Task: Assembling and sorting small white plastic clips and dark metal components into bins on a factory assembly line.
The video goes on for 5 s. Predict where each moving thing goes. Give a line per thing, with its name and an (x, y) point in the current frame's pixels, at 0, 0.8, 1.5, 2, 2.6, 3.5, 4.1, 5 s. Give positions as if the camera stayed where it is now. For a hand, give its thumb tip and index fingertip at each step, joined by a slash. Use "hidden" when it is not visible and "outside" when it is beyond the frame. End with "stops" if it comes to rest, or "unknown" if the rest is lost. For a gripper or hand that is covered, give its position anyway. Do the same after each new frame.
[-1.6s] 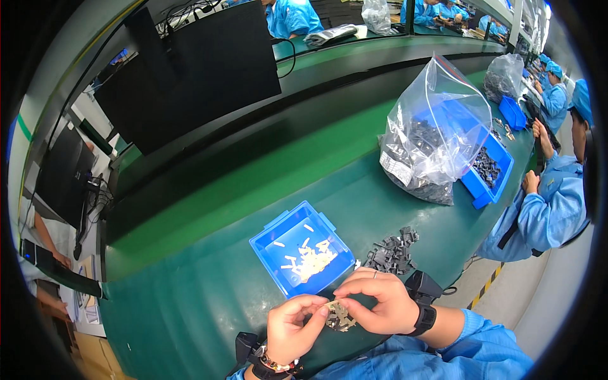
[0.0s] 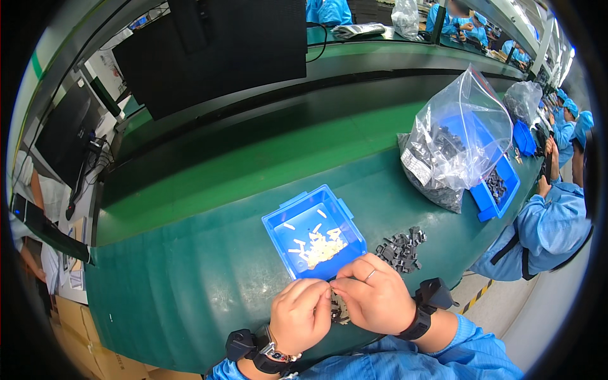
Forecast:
small black adhesive strip with tan backing: (330, 284) (318, 277) (325, 282) (325, 282) (325, 286) (319, 280) (359, 271) hidden
left hand: (326, 292)/(328, 289) (309, 282)/(308, 283) (320, 287)/(318, 284) (317, 287)/(315, 284) (320, 288)/(321, 286) (304, 279)/(307, 281) (287, 265)/(287, 262) (360, 284)/(361, 284)
right hand: (344, 291)/(338, 285) (342, 268)/(340, 262) (335, 286)/(330, 280) (338, 285)/(335, 280) (336, 289)/(330, 284) (339, 282)/(335, 279) (366, 274)/(364, 271) (400, 284)/(397, 274)

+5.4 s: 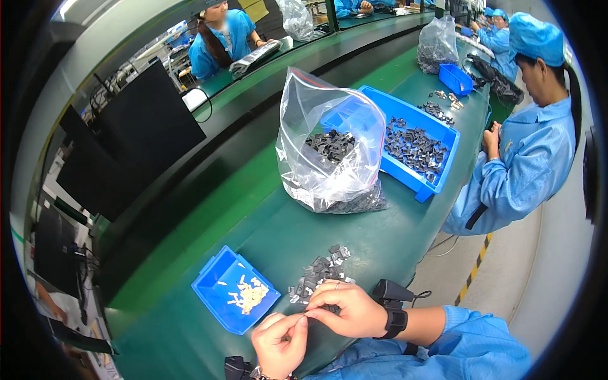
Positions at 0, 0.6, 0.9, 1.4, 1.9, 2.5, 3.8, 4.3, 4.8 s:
small black adhesive strip with tan backing: hidden hidden (318, 233) (285, 236) (233, 269) (238, 283) (246, 298) stops
small dark metal component: hidden hidden hidden (305, 256) (245, 292) (244, 303) (243, 302) (244, 302) (247, 306)
left hand: (303, 318)/(304, 315) (284, 332)/(284, 330) (269, 338)/(271, 339) (247, 321)/(243, 318) (247, 302)/(236, 297) (244, 308)/(239, 304) (239, 307)/(236, 304) (240, 307)/(237, 304) (244, 310)/(240, 307)
right hand: (309, 316)/(309, 308) (330, 287)/(329, 283) (347, 243)/(325, 233) (309, 260)/(285, 238) (244, 300)/(233, 272) (246, 299)/(239, 286) (253, 304)/(252, 301) stops

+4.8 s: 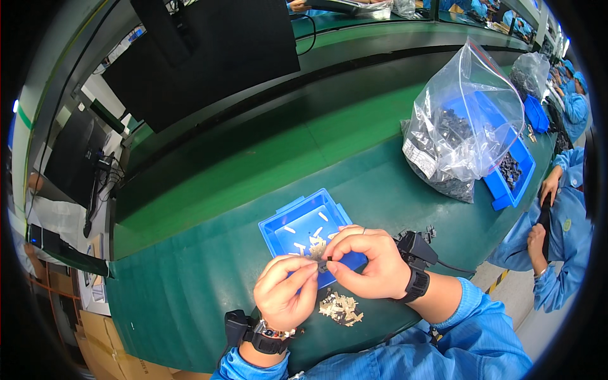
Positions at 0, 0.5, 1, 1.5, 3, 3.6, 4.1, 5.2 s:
small dark metal component: (322, 266) (323, 274) (327, 277) (325, 277) hidden hidden hidden hidden
left hand: (312, 270)/(314, 266) (311, 272)/(313, 270) (321, 291)/(314, 278) (318, 290)/(312, 281) (296, 273)/(298, 273) (254, 249)/(258, 246) (260, 248)/(263, 245) (260, 251)/(262, 246)
right hand: (331, 268)/(335, 263) (332, 281)/(331, 273) (334, 280)/(334, 281) (332, 284)/(335, 278) (516, 204)/(514, 190) unknown

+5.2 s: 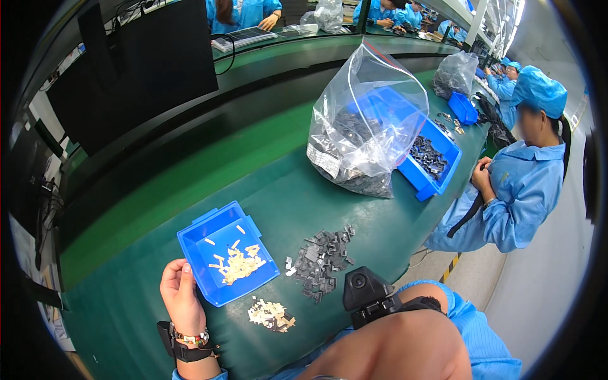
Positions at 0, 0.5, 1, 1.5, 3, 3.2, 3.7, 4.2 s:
left hand: (185, 264)/(187, 260) (185, 268)/(185, 262) (202, 269)/(191, 257) (206, 274)/(191, 258) (232, 289)/(229, 289) stops

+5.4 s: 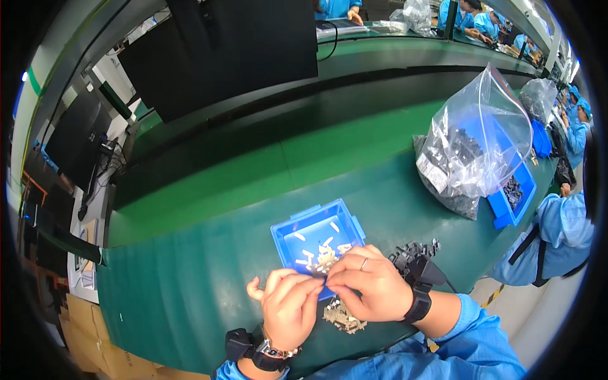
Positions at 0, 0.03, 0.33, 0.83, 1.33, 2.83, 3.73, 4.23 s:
left hand: (319, 287)/(321, 285) (320, 287)/(320, 284) (319, 289)/(320, 286) (319, 288)/(322, 285) (316, 288)/(321, 288) (306, 281)/(307, 277) (312, 294)/(319, 294) (315, 296)/(324, 295)

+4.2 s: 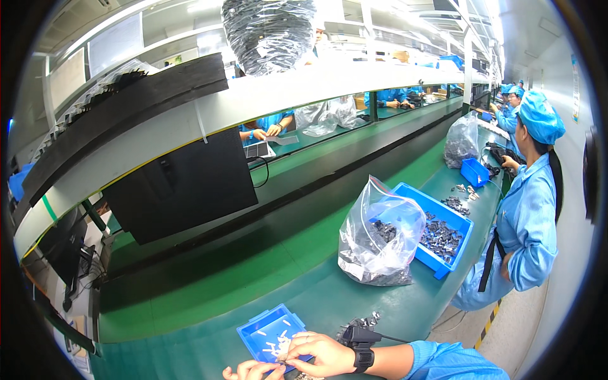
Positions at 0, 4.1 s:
right hand: (291, 364)/(290, 361) (293, 342)/(293, 341)

